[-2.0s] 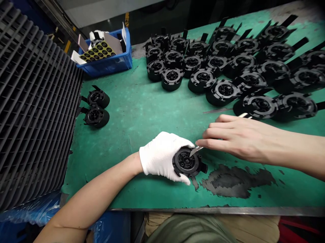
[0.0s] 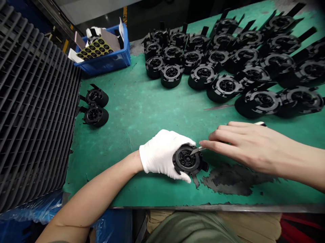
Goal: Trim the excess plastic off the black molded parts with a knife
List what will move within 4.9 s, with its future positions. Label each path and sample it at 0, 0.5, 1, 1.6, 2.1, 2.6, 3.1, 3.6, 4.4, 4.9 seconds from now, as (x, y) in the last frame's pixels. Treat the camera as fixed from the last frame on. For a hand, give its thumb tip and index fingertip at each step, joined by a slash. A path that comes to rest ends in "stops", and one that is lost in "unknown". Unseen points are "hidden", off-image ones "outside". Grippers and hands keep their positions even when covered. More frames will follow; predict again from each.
black round molded plastic part: (188, 159) (188, 159) (188, 158) (188, 158) (187, 158) (188, 154) (188, 153) (187, 153) (186, 147) (187, 148)
slim metal utility knife: (200, 148) (201, 150) (203, 151) (205, 151) (201, 150) (213, 143) (201, 141) (199, 142) (207, 156) (201, 153)
left hand: (200, 191)/(188, 156) (198, 190)/(192, 154) (198, 190)/(190, 155) (197, 189)/(191, 155) (199, 190)/(190, 155) (200, 189)/(185, 152) (201, 184)/(188, 151) (201, 184)/(190, 150) (194, 177)/(180, 137) (200, 177)/(190, 143)
right hand: (223, 142)/(203, 145) (234, 143)/(205, 146) (241, 143)/(208, 146) (235, 149)/(206, 149) (226, 144)/(204, 149) (230, 147)/(211, 140) (220, 131)/(201, 137) (219, 131)/(201, 141) (221, 162)/(208, 156) (216, 157)/(204, 153)

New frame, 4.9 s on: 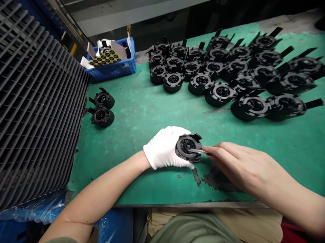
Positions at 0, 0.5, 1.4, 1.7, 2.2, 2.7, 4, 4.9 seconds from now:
black round molded plastic part: (188, 148) (189, 147) (189, 148) (189, 147) (189, 148) (188, 149) (195, 147) (195, 148)
slim metal utility knife: (202, 152) (201, 153) (205, 151) (202, 149) (201, 149) (199, 148) (219, 149) (205, 140)
left hand: (201, 175)/(191, 144) (201, 171)/(191, 143) (201, 171)/(192, 144) (202, 170)/(189, 147) (202, 171)/(189, 148) (200, 171)/(191, 141) (198, 175)/(191, 136) (208, 171)/(197, 139)
right hand: (216, 155)/(205, 151) (230, 159)/(206, 154) (219, 154)/(205, 151) (220, 148)/(203, 149) (221, 149)/(203, 149) (218, 142)/(202, 150) (227, 159)/(218, 148) (229, 143)/(208, 142)

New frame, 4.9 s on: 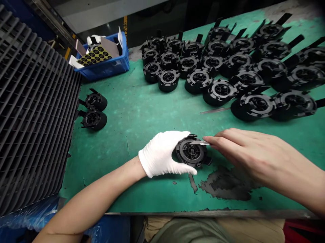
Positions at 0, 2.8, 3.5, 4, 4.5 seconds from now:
black round molded plastic part: (191, 151) (184, 151) (182, 151) (184, 166) (187, 172)
slim metal utility knife: (202, 142) hidden hidden (227, 163) (218, 170)
left hand: (204, 178)/(194, 142) (180, 147)/(184, 130) (191, 162)/(175, 132) (204, 201)/(176, 147) (214, 198)/(188, 168)

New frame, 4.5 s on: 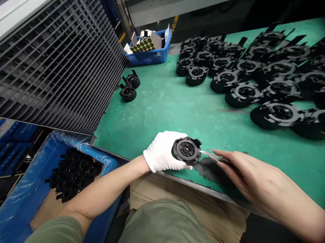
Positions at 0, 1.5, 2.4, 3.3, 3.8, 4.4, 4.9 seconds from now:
black round molded plastic part: (186, 151) (189, 152) (187, 149) (196, 158) (196, 158) (195, 160) (197, 161)
slim metal utility knife: (215, 157) (202, 152) hidden (209, 158) (209, 161) (213, 160) (210, 156)
left hand: (202, 172)/(188, 149) (200, 172)/(190, 145) (203, 177)/(178, 148) (198, 184)/(204, 148) (200, 182)/(203, 150) (203, 188)/(201, 148) (196, 185)/(208, 150)
right hand: (220, 167)/(213, 157) (232, 168)/(201, 154) unknown

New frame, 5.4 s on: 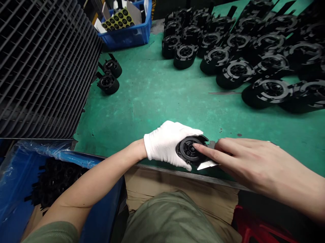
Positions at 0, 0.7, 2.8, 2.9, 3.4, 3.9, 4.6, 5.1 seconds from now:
slim metal utility knife: (209, 164) (213, 147) hidden (216, 151) (202, 142) (204, 144) (206, 146) (204, 147)
right hand: (227, 155)/(198, 149) (225, 155)/(217, 142) unknown

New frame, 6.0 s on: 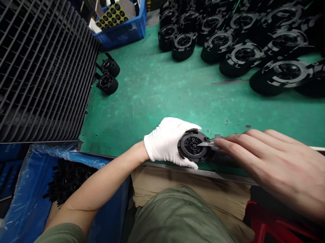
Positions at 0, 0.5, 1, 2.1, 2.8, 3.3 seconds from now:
black round molded plastic part: (194, 146) (195, 146) (201, 151) (204, 153) stops
slim metal utility knife: (211, 144) (210, 148) hidden (221, 152) (220, 159) hidden
left hand: (201, 175)/(199, 135) (204, 175)/(199, 139) (219, 183)/(192, 147) (219, 176)/(202, 150) (216, 176)/(205, 144) (218, 178)/(189, 139)

